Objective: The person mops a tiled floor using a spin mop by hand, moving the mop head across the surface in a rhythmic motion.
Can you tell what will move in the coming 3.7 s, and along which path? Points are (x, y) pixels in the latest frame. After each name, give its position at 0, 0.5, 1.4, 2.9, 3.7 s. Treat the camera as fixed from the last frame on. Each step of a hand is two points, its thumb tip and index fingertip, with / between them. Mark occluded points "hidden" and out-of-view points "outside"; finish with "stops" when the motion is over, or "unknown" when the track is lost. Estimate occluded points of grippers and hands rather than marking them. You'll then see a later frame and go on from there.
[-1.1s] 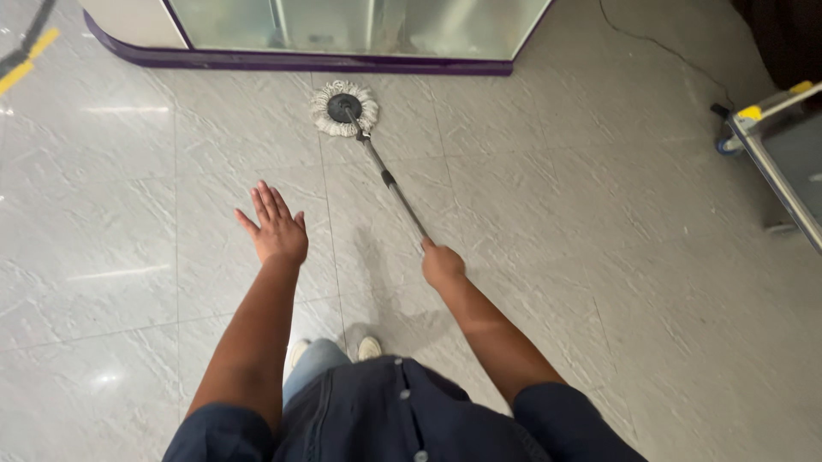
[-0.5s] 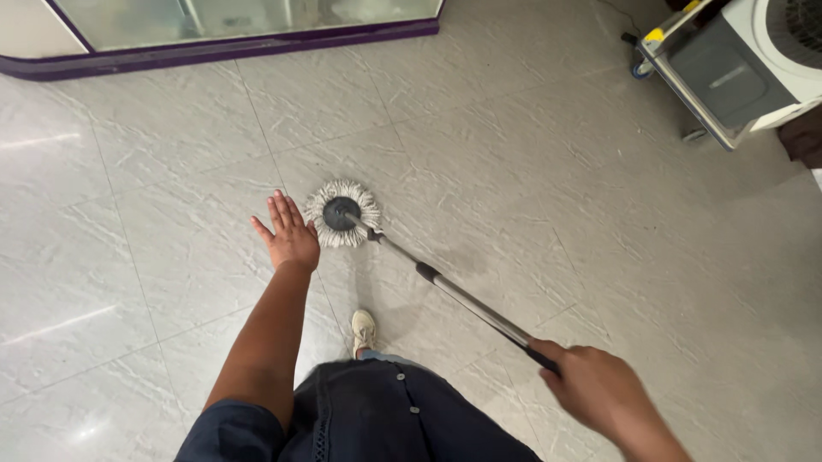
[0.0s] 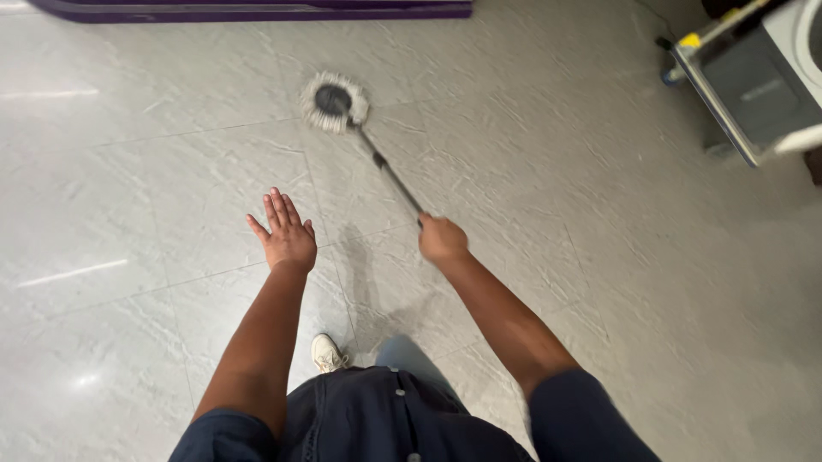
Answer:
spin mop with round white head and metal handle: (371, 149) (425, 237) (389, 178) (369, 113) (382, 124)
left hand: (306, 221)/(282, 195) (345, 247)/(323, 221) (327, 255)/(303, 231) (266, 147)/(234, 116) (302, 162)/(274, 138)
right hand: (427, 235)/(421, 217) (507, 345)/(501, 320) (443, 262)/(438, 242) (415, 183)/(412, 174) (441, 208)/(441, 195)

